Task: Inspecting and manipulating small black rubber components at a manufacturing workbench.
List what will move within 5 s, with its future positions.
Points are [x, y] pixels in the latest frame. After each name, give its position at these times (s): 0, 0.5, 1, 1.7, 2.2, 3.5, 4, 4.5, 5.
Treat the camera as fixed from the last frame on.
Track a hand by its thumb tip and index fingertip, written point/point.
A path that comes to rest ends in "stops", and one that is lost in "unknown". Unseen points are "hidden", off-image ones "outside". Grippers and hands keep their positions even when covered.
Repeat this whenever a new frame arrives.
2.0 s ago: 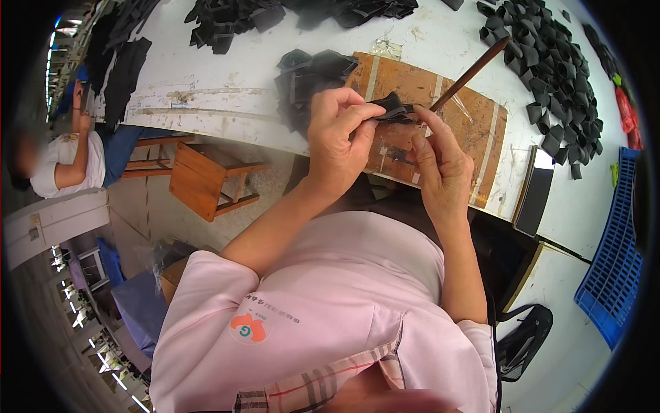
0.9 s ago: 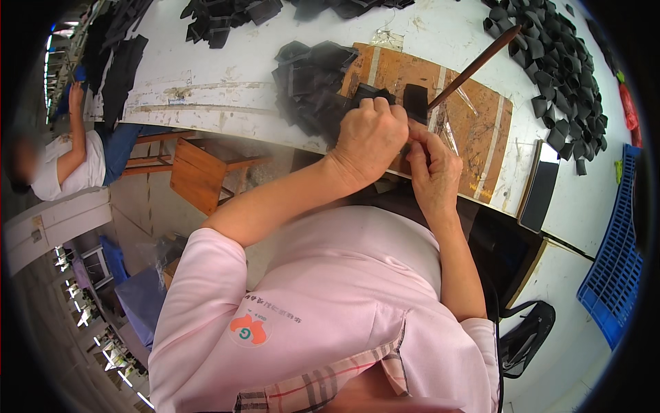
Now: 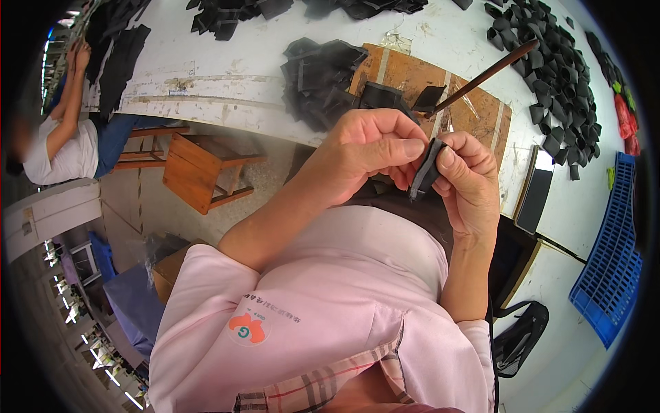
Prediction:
small black sleeve piece: [426, 168] [421, 173] [431, 132] [459, 122] [502, 80] [480, 56] [491, 60] [483, 52] [577, 26]
left hand: [415, 148]/[423, 146] [415, 162]/[416, 160] [421, 130]/[423, 124] [428, 100]/[442, 88] [471, 56]/[477, 46] [460, 35]/[464, 28] [472, 45]/[475, 34] [494, 58]/[497, 50] [437, 107]/[442, 68]
right hand: [442, 149]/[437, 149] [429, 161]/[429, 160] [439, 141]/[444, 138] [484, 111]/[471, 132] [530, 52]/[515, 80] [497, 78]/[504, 75] [497, 72]/[501, 72] [497, 72]/[504, 75] [576, 52]/[559, 44]

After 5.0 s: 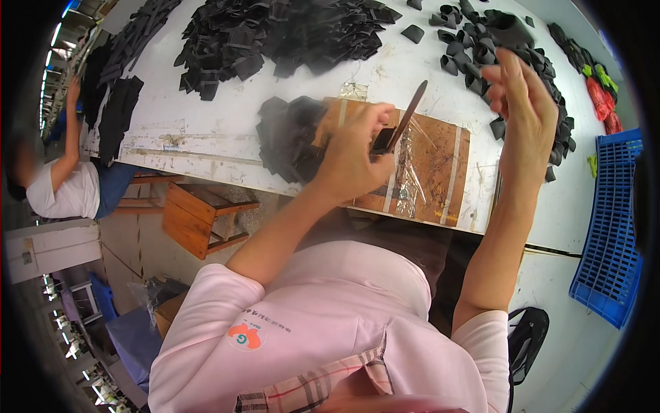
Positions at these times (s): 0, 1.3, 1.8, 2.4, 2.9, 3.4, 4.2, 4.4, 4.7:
small black sleeve piece: [384, 140] [415, 183] [403, 167] [413, 181] [421, 154] [416, 98] [423, 95] [415, 100] [412, 100]
left hand: [389, 148]/[389, 111] [395, 175]/[398, 175] [404, 184]/[401, 184] [395, 184]/[398, 164] [397, 148]/[400, 133] [379, 82]/[401, 60] [384, 85]/[396, 73] [376, 85]/[390, 73] [378, 89]/[385, 83]
right hand: [507, 59]/[494, 56] [423, 173]/[415, 177] [411, 181]/[416, 176] [420, 178]/[422, 175] [437, 143]/[432, 168] [433, 65]/[432, 103] [435, 70]/[436, 100] [432, 72]/[430, 103] [427, 64]/[425, 99]

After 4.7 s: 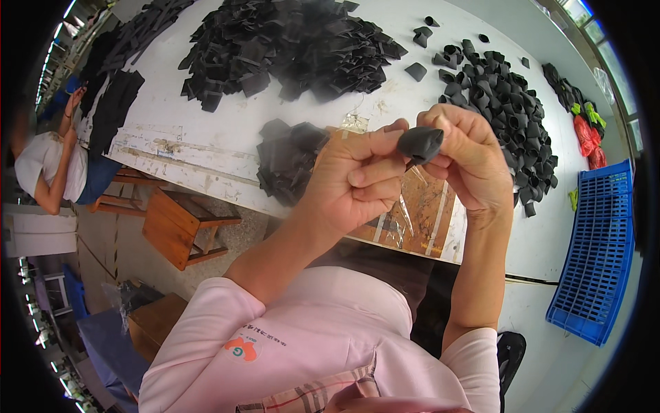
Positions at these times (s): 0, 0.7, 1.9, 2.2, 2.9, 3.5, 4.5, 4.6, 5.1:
small black sleeve piece: [420, 144] [439, 163] [419, 138] [427, 151] [413, 145] [524, 94] hidden hidden hidden
small black sleeve piece: hidden hidden hidden hidden hidden [352, 190] [386, 206] [380, 211] [363, 240]
left hand: [393, 131]/[400, 126] [433, 143]/[440, 129] [392, 123]/[392, 124] [409, 140]/[411, 134] [421, 144]/[417, 139] [344, 170]/[340, 159] [366, 187]/[369, 191] [367, 188]/[370, 196] [382, 217]/[375, 216]
right hand: [442, 116]/[435, 146] [406, 181]/[437, 142] [434, 146]/[446, 145] [426, 154]/[430, 157] [421, 150]/[421, 151] [520, 114]/[498, 110] [393, 219]/[395, 202] [394, 222]/[395, 202] [386, 254]/[411, 223]

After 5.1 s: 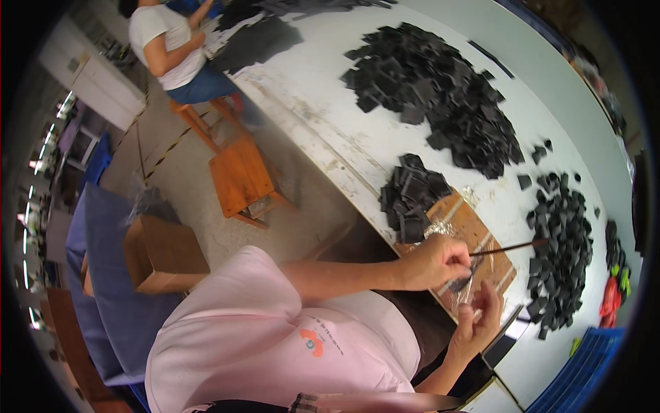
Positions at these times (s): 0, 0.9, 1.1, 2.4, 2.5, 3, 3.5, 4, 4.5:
small black sleeve piece: [461, 281] [460, 305] [460, 307] [448, 348] [447, 353] [431, 379] [436, 357] [437, 346] [461, 318]
left hand: [466, 274]/[462, 271] [454, 304]/[449, 301] [456, 299]/[452, 298] [443, 338]/[445, 336] [444, 350]/[447, 343] [429, 376]/[444, 368] [442, 345]/[447, 344] [443, 332]/[447, 332] [464, 298]/[472, 298]
right hand: [460, 301]/[482, 288] [461, 309]/[466, 308] [459, 306]/[467, 302] [461, 345]/[453, 344] [461, 350]/[455, 348] [448, 383]/[442, 371] [456, 358]/[443, 361] [454, 351]/[444, 357] [477, 325]/[465, 332]

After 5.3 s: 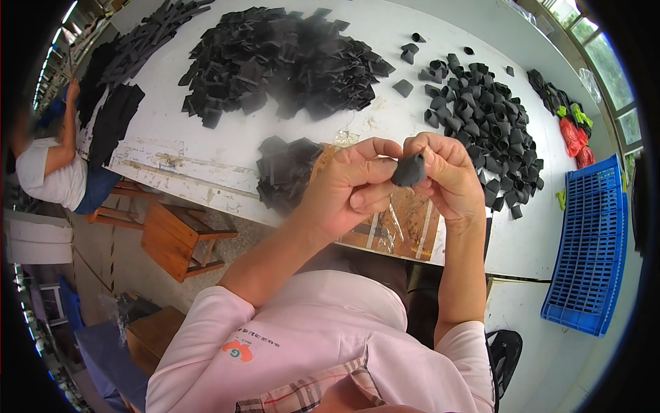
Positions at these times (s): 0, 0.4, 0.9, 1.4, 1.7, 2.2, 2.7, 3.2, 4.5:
small black sleeve piece: [409, 170] [404, 176] [410, 173] [393, 159] [389, 167] [491, 102] hidden hidden hidden
small black sleeve piece: [346, 205] [346, 205] [346, 205] [346, 205] [346, 205] [352, 204] [377, 220] [374, 220] [401, 169]
left hand: [387, 163]/[396, 154] [390, 172]/[395, 160] [409, 166]/[414, 155] [359, 146]/[373, 143] [361, 162]/[370, 154] [343, 194]/[342, 185] [363, 209]/[359, 207] [367, 216]/[367, 216] [377, 155]/[387, 143]
right hand: [429, 147]/[418, 163] [417, 152]/[406, 169] [407, 183]/[425, 160] [409, 166]/[415, 161] [402, 172]/[407, 169] [476, 139]/[455, 141] [372, 221]/[379, 214] [373, 229]/[380, 214] [420, 144]/[411, 172]

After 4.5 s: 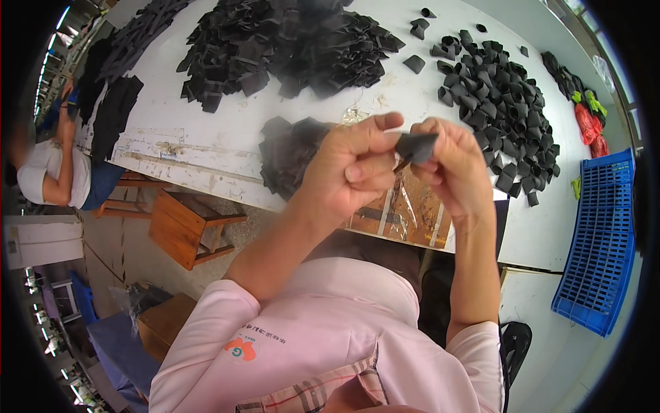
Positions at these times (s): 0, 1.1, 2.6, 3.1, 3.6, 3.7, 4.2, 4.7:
small black sleeve piece: [416, 148] [411, 133] [530, 91] hidden hidden hidden hidden hidden
small black sleeve piece: hidden hidden hidden [323, 131] [364, 169] [376, 179] [373, 182] [379, 171]
left hand: [388, 132]/[399, 118] [387, 121]/[393, 109] [353, 128]/[350, 121] [311, 125]/[306, 123] [360, 149]/[361, 144] [367, 161]/[369, 156] [366, 174]/[363, 175] [368, 180]/[368, 176]
right hand: [436, 120]/[426, 152] [417, 156]/[432, 143] [526, 108]/[499, 96] [409, 185]/[395, 194] [372, 187]/[381, 185] [369, 182]/[381, 183] [369, 190]/[381, 180] [385, 189]/[388, 183]

